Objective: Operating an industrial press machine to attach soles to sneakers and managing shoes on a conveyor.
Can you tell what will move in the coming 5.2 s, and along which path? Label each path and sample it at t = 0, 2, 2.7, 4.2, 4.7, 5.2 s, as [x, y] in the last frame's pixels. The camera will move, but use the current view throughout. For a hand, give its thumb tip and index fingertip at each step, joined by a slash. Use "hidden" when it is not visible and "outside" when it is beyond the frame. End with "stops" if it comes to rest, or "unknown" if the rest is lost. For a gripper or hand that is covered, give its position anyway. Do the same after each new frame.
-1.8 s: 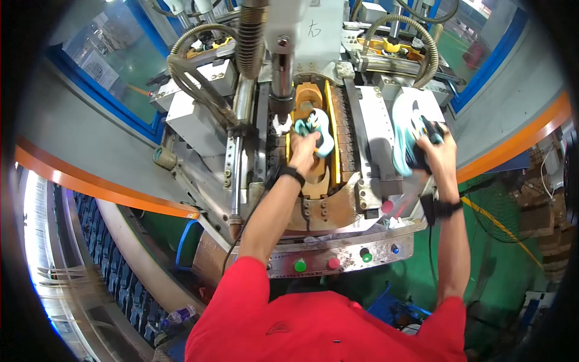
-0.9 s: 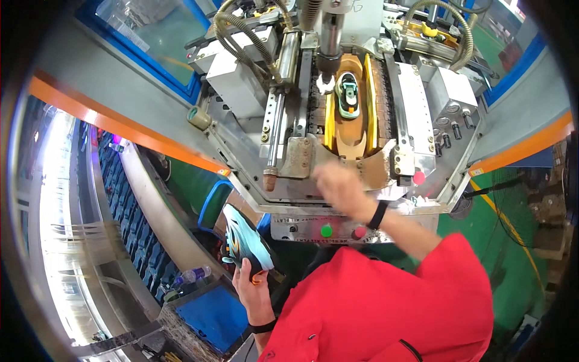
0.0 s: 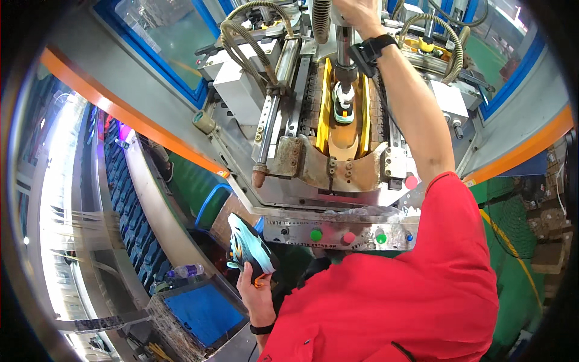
black and turquoise sneaker: [250, 247] outside stops
black and turquoise sneaker: hidden hidden hidden [470, 186] [352, 103] [332, 100]
black and turquoise sneaker: hidden hidden hidden [338, 103] [304, 178] [227, 255]
left hand: [244, 265]/[248, 257] outside outside [344, 115]/[331, 107] [290, 196]/[292, 181] [224, 270]/[224, 263]

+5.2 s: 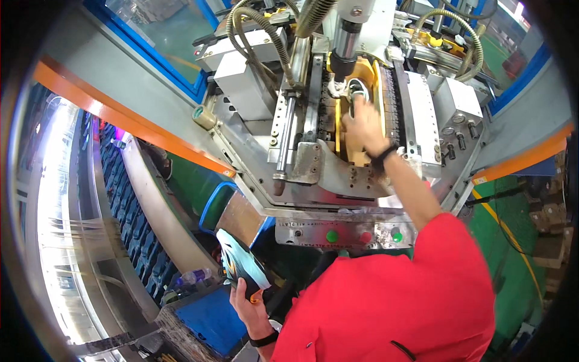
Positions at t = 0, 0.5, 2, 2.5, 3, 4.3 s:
black and turquoise sneaker: [242, 263] [287, 263] outside outside outside hidden
black and turquoise sneaker: hidden hidden hidden hidden outside [272, 251]
left hand: [240, 280]/[239, 271] [260, 281]/[260, 274] [291, 341]/[290, 337] outside outside [262, 275]/[252, 246]
right hand: [349, 114]/[356, 97] [316, 228]/[315, 224] unknown

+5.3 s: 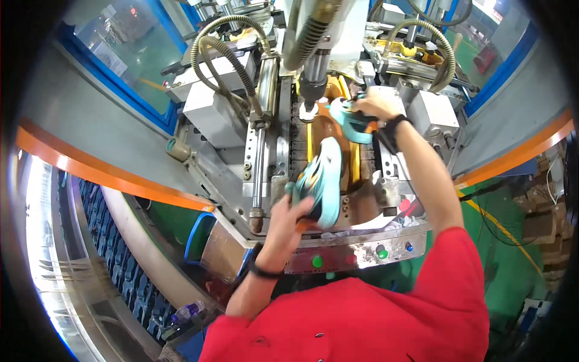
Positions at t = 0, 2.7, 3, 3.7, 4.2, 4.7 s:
black and turquoise sneaker: [319, 184] outside outside outside stops
left hand: [310, 199]/[310, 192] outside outside outside outside outside
right hand: [356, 110]/[368, 103] [243, 51]/[237, 39] unknown

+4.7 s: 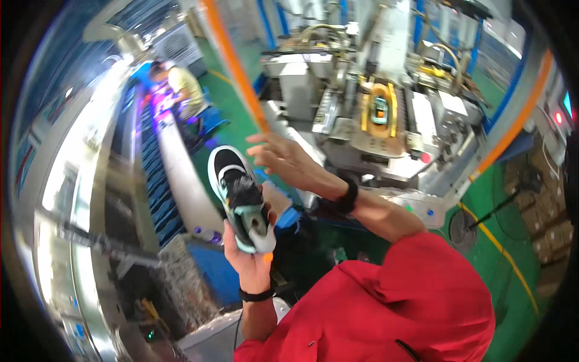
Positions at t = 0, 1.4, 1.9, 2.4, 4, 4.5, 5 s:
black and turquoise sneaker: [241, 199] [386, 108] [379, 110] [379, 110] hidden hidden hidden
black and turquoise sneaker: [380, 109] [359, 102] [307, 161] [325, 168] [288, 341] outside hidden
left hand: [226, 223]/[243, 195] [344, 144]/[341, 140] [290, 196]/[286, 193] [304, 201]/[302, 200] [297, 333]/[298, 333] outside [244, 356]/[241, 351]
right hand: [257, 157]/[250, 141] [386, 98]/[393, 100] [368, 118]/[372, 109] [339, 200]/[338, 194] unknown

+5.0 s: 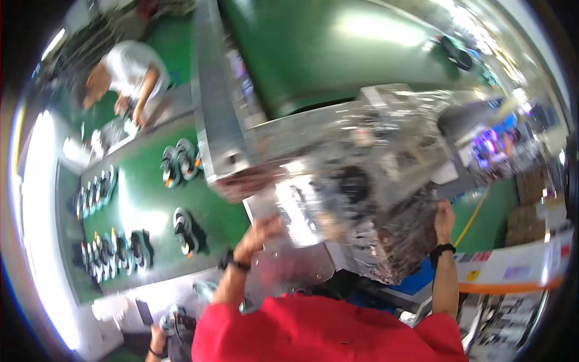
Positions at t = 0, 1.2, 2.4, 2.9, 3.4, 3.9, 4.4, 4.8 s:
black and turquoise sneaker: [456, 53] [456, 53] [430, 48] [497, 217] [430, 225] [427, 220] [454, 227] [465, 332]
left hand: [271, 231]/[273, 222] [479, 148]/[472, 112] [392, 32]/[383, 19] [488, 202]/[470, 179] [408, 231]/[408, 201] [409, 246]/[415, 212] [403, 246]/[410, 221] [457, 315]/[454, 309]
right hand: [438, 201]/[437, 201] [429, 215]/[435, 213] [429, 220]/[433, 219] [447, 228]/[458, 202] [424, 247]/[432, 221] [433, 228]/[439, 201] [436, 228]/[454, 213] [452, 337]/[467, 328]

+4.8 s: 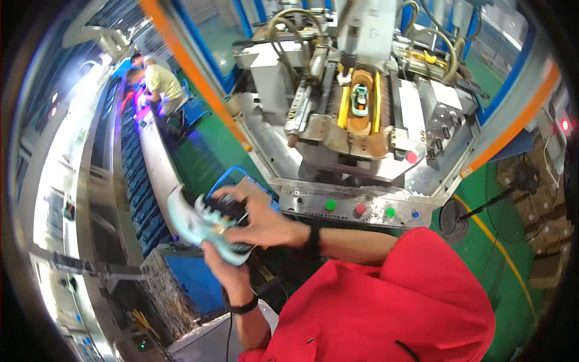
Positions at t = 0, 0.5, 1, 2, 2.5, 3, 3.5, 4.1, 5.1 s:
black and turquoise sneaker: [360, 100] [360, 100] [364, 105] [281, 199] [282, 223] [282, 286] outside outside outside
black and turquoise sneaker: [210, 223] [443, 133] [435, 105] [360, 92] [360, 92] [360, 92] hidden hidden hidden
black and turquoise sneaker: hidden hidden hidden hidden hidden [80, 285] [80, 285] [73, 275] [90, 316]
left hand: [200, 243]/[210, 223] [365, 109]/[344, 102] [364, 106]/[363, 107] [277, 215]/[275, 209] [280, 239]/[277, 234] [286, 291]/[283, 289] outside outside [169, 353]/[160, 334]
right hand: [229, 235]/[218, 198] [448, 142]/[457, 129] [438, 102]/[446, 97] [317, 185]/[317, 179] [313, 205]/[313, 202] [317, 192]/[315, 190] [97, 269]/[90, 270] [62, 267]/[63, 260] [92, 323]/[73, 305]

